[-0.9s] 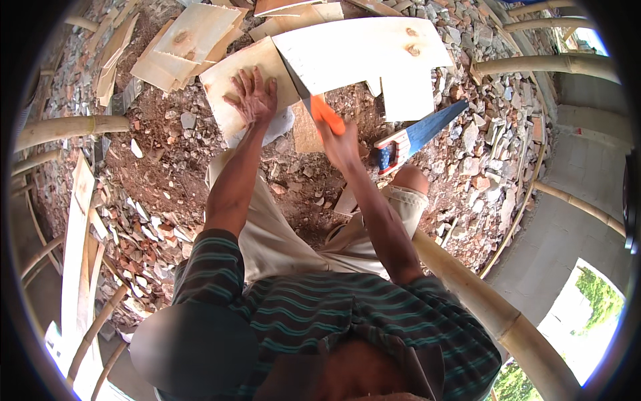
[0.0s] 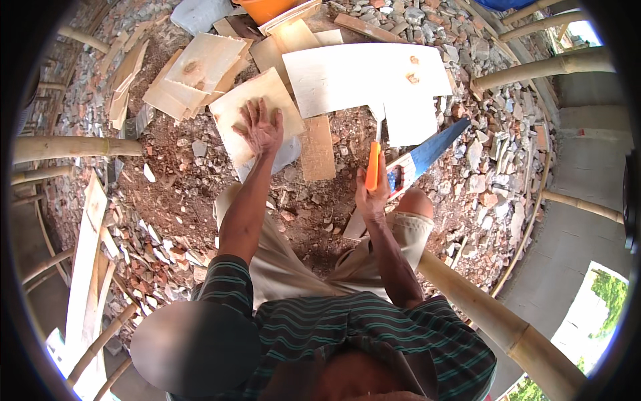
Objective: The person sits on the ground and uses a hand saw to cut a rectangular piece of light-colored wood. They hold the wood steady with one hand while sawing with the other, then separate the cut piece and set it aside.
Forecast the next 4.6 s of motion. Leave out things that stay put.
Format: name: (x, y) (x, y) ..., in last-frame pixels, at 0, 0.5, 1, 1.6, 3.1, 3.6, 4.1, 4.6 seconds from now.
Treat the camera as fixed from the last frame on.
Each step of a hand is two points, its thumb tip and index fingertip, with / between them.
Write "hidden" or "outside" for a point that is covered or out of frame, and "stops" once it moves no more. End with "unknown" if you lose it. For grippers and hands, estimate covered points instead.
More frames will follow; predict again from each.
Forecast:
orange-handled hand saw: (377, 145) (384, 157) stops
square plywood piece with a knot: (256, 116) (255, 117) (253, 112) (257, 100) (345, 84) (354, 93) (267, 117) (267, 116)
plain pale plywood rectangle: hidden hidden hidden (267, 141) (181, 78) stops
long pale plywood sheet: (366, 76) (366, 76) (366, 76) (366, 76) (366, 76) (366, 76) (346, 92) (342, 94)
left hand: (279, 111)/(261, 97) (271, 113)/(254, 101) (227, 117)/(216, 118) (226, 116)/(223, 117) (200, 70)/(194, 73) (296, 78)/(296, 78) (230, 126)/(237, 129) (241, 128)/(242, 129)
right hand: (359, 177)/(380, 159) (299, 139)/(313, 122) (290, 135)/(294, 119) (299, 111)/(304, 99) (365, 124)/(374, 117) (381, 134)/(386, 126) (315, 125)/(321, 115) (310, 128)/(315, 123)

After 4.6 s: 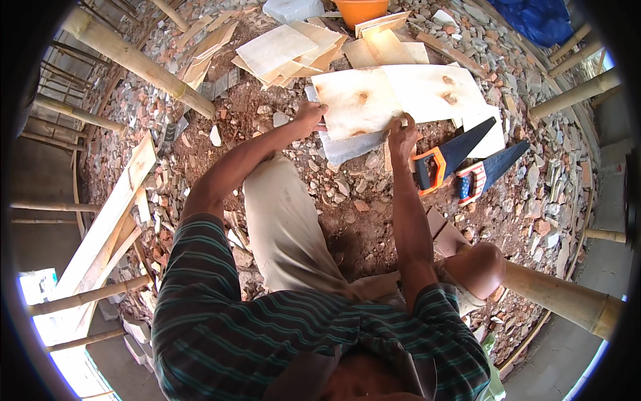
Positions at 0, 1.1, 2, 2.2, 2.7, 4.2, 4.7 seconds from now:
orange-handled hand saw: (453, 153) (453, 153) (453, 153) (453, 153) (458, 156) (410, 98) (407, 96)
left hand: (329, 108)/(328, 111) (320, 104)/(322, 106) (363, 99)/(343, 86) (372, 104)/(350, 89) (372, 108)/(356, 89) stops
right hand: (398, 118)/(401, 116) (398, 118)/(401, 113) (397, 122)/(413, 116) (414, 149)/(435, 145) (424, 173)/(433, 168) (423, 110)/(422, 97) (420, 117)/(421, 102)

